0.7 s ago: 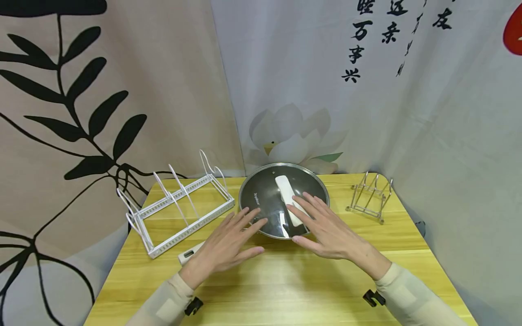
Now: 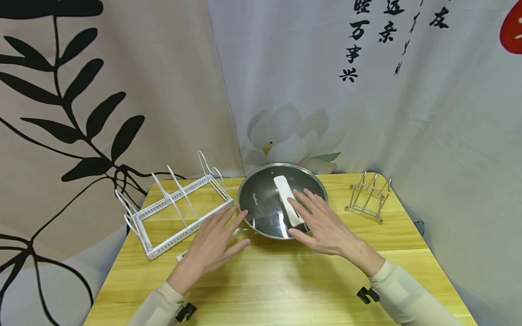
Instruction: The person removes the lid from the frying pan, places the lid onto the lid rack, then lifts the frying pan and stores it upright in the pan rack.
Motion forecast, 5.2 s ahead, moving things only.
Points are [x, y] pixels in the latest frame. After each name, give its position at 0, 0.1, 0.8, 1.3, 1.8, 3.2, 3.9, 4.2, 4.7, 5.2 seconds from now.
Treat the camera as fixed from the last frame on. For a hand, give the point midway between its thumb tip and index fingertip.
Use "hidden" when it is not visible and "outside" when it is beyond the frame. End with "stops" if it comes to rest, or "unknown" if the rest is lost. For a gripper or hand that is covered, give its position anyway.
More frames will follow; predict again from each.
left hand: [243, 226] [241, 226] [229, 227] [223, 230] [218, 234] [216, 241] stops
right hand: [284, 214] [284, 214] [283, 210] [282, 204] [283, 201] [281, 203] [280, 200] stops

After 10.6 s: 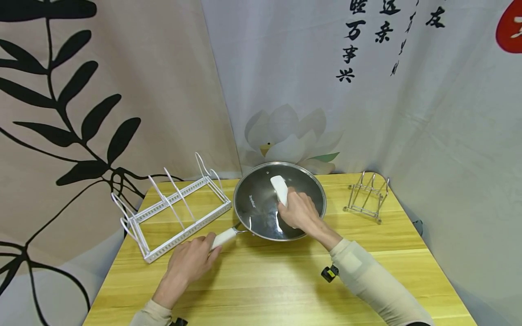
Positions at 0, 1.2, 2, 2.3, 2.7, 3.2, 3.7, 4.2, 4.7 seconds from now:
right hand: [280, 202] [281, 202] [282, 201] [282, 199] [282, 197] [283, 195] [285, 193] stops

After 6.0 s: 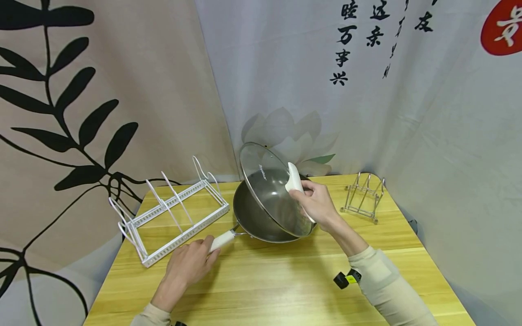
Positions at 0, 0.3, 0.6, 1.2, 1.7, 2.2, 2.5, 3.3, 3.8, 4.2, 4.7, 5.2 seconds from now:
glass pan lid with white handle: [277, 190] [277, 188] [278, 186] [282, 184] [284, 183] [287, 181] [290, 180] [294, 179] [297, 180] [299, 181] [302, 182] [306, 181]
right hand: [285, 188] [286, 187] [287, 186] [290, 186] [292, 186] [295, 186] [298, 187] [304, 187] [306, 187] [308, 188] [311, 189] [316, 189]

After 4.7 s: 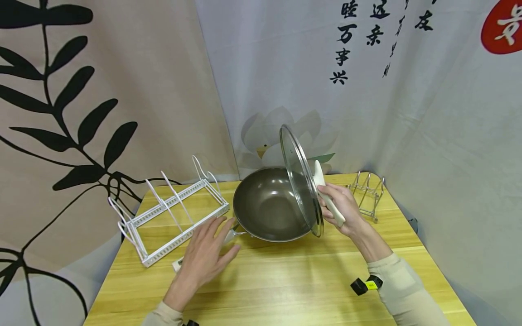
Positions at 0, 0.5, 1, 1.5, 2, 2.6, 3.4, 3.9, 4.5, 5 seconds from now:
glass pan lid with white handle: [302, 181] [306, 180] [312, 180] [319, 180] [328, 179] [341, 176] [351, 174] [359, 171] [371, 171] [381, 171]
left hand: [232, 232] [237, 230] [244, 228] [252, 227] [259, 224] [268, 219] [278, 219] [284, 217] [291, 215] [295, 215]
right hand: [311, 188] [316, 189] [321, 188] [329, 188] [338, 186] [351, 188] [363, 188] [371, 186] [383, 190] [393, 191]

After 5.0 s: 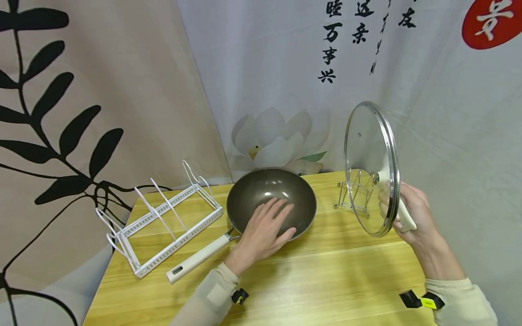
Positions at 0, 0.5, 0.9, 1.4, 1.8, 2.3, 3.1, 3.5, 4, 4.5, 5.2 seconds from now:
glass pan lid with white handle: [372, 168] [383, 168] [391, 167] stops
left hand: [289, 216] [293, 215] [299, 214] [310, 214] [318, 212] [325, 206] [333, 193] [336, 190] [339, 186] [344, 183] [344, 181]
right hand: [384, 188] [394, 188] [400, 186] [404, 188] [405, 188] [405, 187] [403, 185] stops

